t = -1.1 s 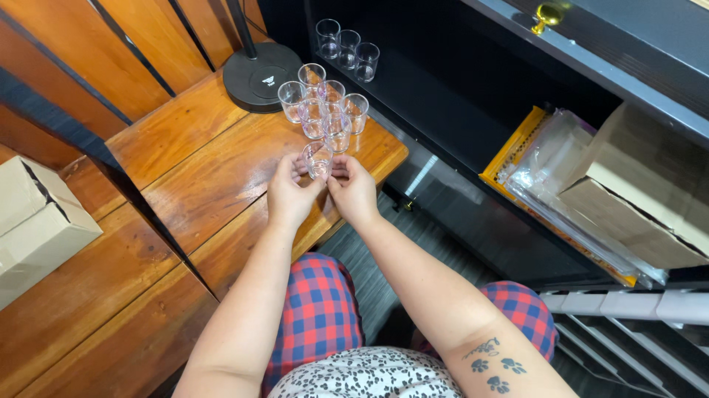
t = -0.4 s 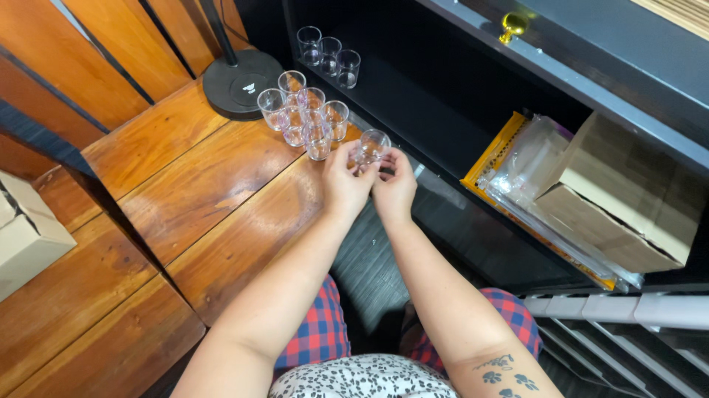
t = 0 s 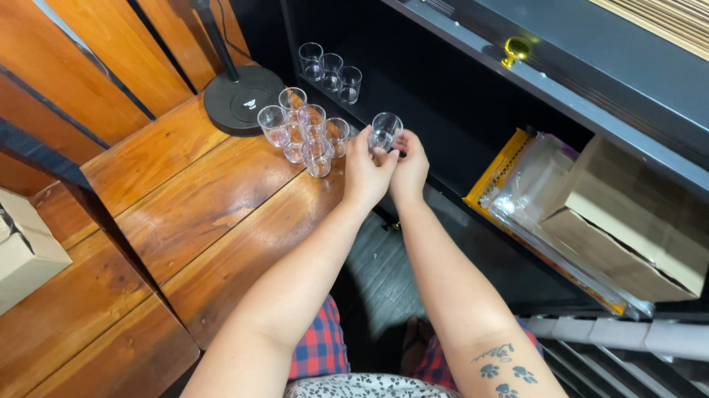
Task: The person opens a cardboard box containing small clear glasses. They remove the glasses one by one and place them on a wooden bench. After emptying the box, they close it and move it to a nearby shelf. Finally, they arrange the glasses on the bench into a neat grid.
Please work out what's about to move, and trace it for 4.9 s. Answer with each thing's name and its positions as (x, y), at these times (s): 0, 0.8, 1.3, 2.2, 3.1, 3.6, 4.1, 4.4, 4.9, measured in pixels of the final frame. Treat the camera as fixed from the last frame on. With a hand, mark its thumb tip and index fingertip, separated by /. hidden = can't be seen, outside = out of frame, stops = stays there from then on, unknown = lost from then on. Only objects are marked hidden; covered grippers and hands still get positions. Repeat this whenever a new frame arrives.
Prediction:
small clear glass: (384, 132) (374, 99) stops
small clear glass: (318, 157) (318, 157) (318, 157) (318, 157) (321, 156) (321, 158) (330, 162) (352, 160) (391, 127)
left hand: (395, 153)/(368, 128) (392, 98)/(358, 101) (394, 91)/(355, 95) (380, 185)/(337, 160) (323, 182)/(303, 156) (323, 181)/(304, 158) (332, 185)/(314, 162) (353, 182)/(337, 158) (399, 144)/(379, 123)
right hand: (375, 150)/(394, 131) (389, 105)/(377, 106) (388, 99)/(376, 96) (355, 177)/(359, 161) (319, 184)/(334, 155) (321, 185)/(336, 155) (324, 184)/(340, 161) (346, 180)/(362, 160) (380, 148)/(399, 127)

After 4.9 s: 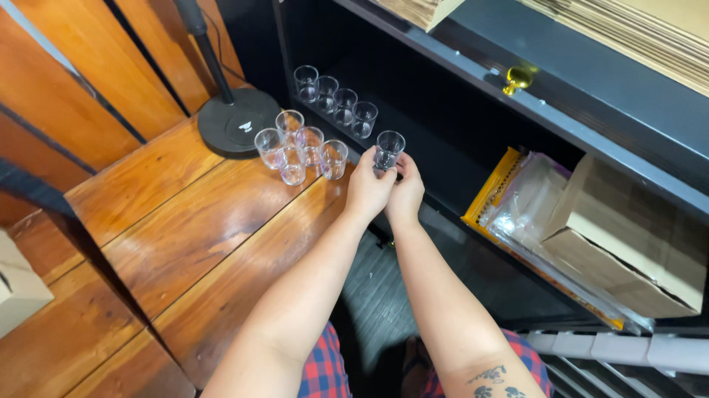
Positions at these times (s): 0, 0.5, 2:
small clear glass: (388, 150) (386, 129) (396, 118)
left hand: (397, 168)/(375, 146) (399, 144)/(377, 128) (401, 151)/(388, 136)
right hand: (377, 171)/(396, 150) (387, 148)/(391, 132) (397, 151)/(395, 142)

